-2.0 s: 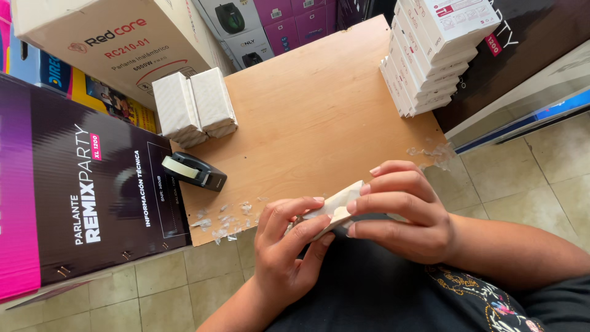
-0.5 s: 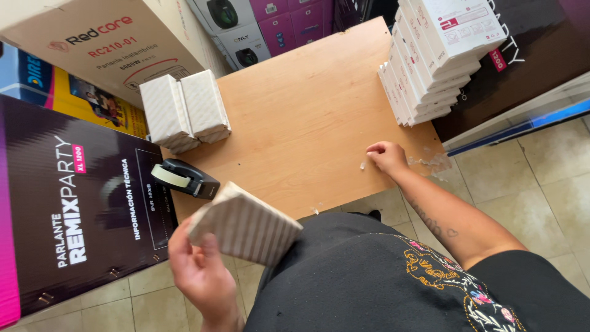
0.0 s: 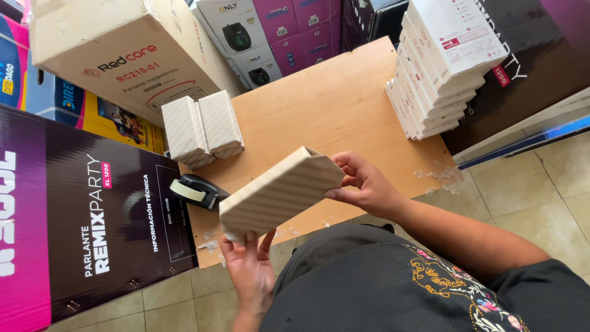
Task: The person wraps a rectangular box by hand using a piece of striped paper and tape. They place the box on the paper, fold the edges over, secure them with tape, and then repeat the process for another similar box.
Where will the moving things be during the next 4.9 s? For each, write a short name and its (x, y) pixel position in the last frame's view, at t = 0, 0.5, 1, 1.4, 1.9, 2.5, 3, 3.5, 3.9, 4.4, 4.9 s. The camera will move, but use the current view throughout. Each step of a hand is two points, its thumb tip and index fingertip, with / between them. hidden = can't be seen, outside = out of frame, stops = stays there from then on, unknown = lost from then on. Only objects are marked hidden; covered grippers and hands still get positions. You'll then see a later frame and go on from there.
striped wrapping paper: (279, 194) (289, 215) (299, 226) (305, 234) (318, 229) (321, 231) (312, 238) (307, 251) (301, 253) (309, 267) (313, 266)
left hand: (250, 234)/(236, 228) (239, 243)/(234, 229) (266, 265)/(246, 256) (272, 281)/(259, 306) (296, 272)/(269, 255) (295, 277)/(264, 289) (294, 283)/(260, 292) (292, 299)/(257, 315) (277, 299)/(246, 308) (274, 314)/(241, 317) (278, 316)/(241, 315)
right hand: (329, 194)/(330, 164) (346, 197)/(351, 197) (361, 226)/(349, 202) (360, 213)/(378, 204) (368, 197)/(377, 192) (379, 207)/(384, 180) (378, 225)/(379, 177) (374, 248)/(379, 173) (377, 250)/(385, 174) (396, 246)/(396, 174) (400, 246)/(427, 156)

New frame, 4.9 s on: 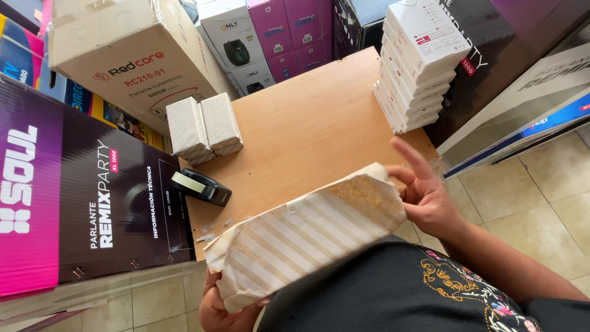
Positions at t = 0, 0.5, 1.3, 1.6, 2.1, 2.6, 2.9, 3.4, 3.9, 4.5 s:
striped wrapping paper: (307, 235) (309, 240) (316, 229) (314, 227) (308, 222) (331, 167) (339, 173) (333, 175) (329, 175) (326, 176)
left hand: (274, 291)/(239, 290) (281, 300)/(242, 288) (267, 298)/(255, 246) (246, 240)/(258, 249) (241, 235)/(258, 250) (296, 223)/(309, 229) (284, 209)/(279, 210) (307, 176)/(302, 153) (303, 173)/(305, 157) (300, 175)/(295, 183)
right hand: (385, 208)/(404, 128) (407, 189)/(381, 164) (385, 197)/(386, 180) (380, 188)/(377, 186) (381, 165)/(378, 145) (341, 187)/(320, 184) (355, 183)/(334, 185) (345, 193)/(326, 187) (343, 191)/(325, 187) (338, 192)/(320, 190)

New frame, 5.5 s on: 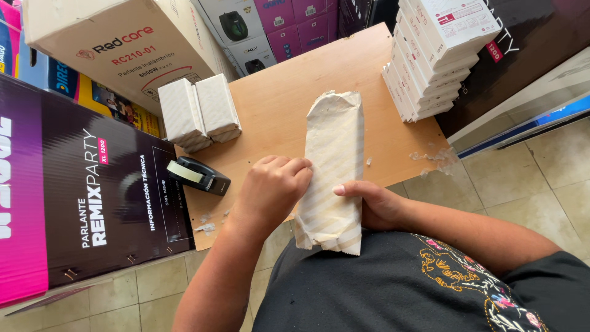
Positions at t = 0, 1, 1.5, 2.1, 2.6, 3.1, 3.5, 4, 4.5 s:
striped wrapping paper: (332, 172) (339, 169) (341, 168) (356, 165) (379, 161) (388, 162) (378, 156) (299, 146) (342, 153)
piece of clear tape: hidden (312, 170) (311, 167) (320, 163) (317, 164) (255, 191) hidden hidden hidden
left hand: (300, 175)/(302, 182) (313, 175)/(310, 169) (306, 166)/(307, 169) (314, 168)/(313, 168) (304, 164)/(305, 167) (259, 191)/(260, 195) (253, 212)/(248, 206) (310, 167)/(299, 153) (319, 177)/(309, 158)
right hand: (342, 191)/(323, 193) (347, 193)/(327, 189) (357, 197)/(331, 186) (376, 186)/(347, 178) (408, 164)/(354, 175) (419, 165)/(363, 178) (399, 170)/(366, 169) (344, 149)/(334, 133) (392, 118)/(359, 124)

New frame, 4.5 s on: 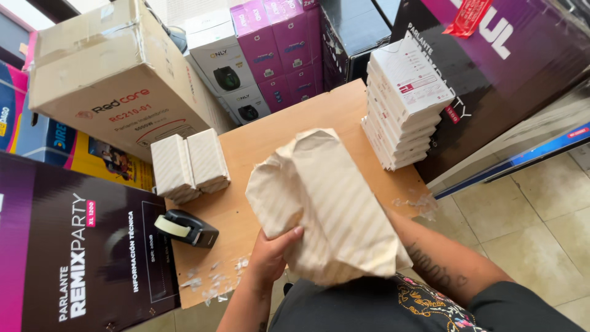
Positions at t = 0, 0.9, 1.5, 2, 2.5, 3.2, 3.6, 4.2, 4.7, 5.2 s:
striped wrapping paper: (323, 205) (260, 219) (244, 232) (245, 205) (266, 201) (286, 165) (308, 187) (322, 213) (270, 219) (272, 206)
white tempered glass box: hidden (349, 178) (334, 189) (397, 45) (412, 72) stops
piece of clear tape: hidden hidden hidden hidden hidden hidden hidden (336, 169) (398, 200) (392, 220)
left hand: (300, 231)/(291, 211) (236, 253)/(226, 252) (205, 264)/(198, 262) (215, 237)/(207, 241) (233, 230)/(228, 228) (285, 175)/(277, 154) (306, 176)/(303, 175) (308, 187)/(309, 189) (222, 218)/(221, 208) (241, 204)/(241, 201)
right hand: (368, 170)/(339, 176) (368, 172)/(356, 177) (359, 178)/(355, 169) (395, 69)/(383, 40) (314, 159)/(316, 150) (308, 158)/(306, 159) (318, 177)/(311, 165) (333, 170)/(329, 164) (404, 194)/(401, 201) (384, 226)/(396, 235)

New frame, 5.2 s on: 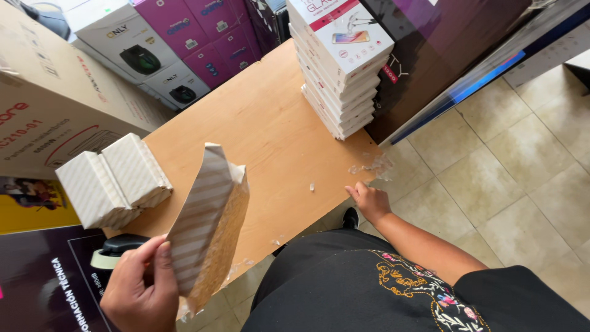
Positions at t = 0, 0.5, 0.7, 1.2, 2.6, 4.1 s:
striped wrapping paper: (208, 226) (207, 228) (210, 227) (235, 194) (275, 179) (260, 191)
left hand: (167, 236)/(168, 232) (141, 248)/(138, 243) (149, 241)/(149, 237) (184, 191)/(185, 187) (259, 163)/(230, 146) (248, 202)/(218, 199)
right hand: (347, 189)/(359, 194) (352, 193)/(353, 199) (352, 195)/(351, 200) (338, 209)/(342, 222) (278, 163)/(282, 135) (279, 173)/(290, 155)

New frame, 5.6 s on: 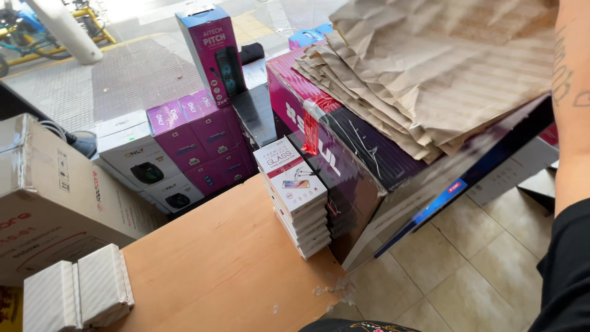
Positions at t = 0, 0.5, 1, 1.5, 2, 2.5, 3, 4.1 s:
box wrapped in striped paper: (50, 297) (50, 297) (50, 297) (50, 297) (50, 297) (44, 310) outside outside

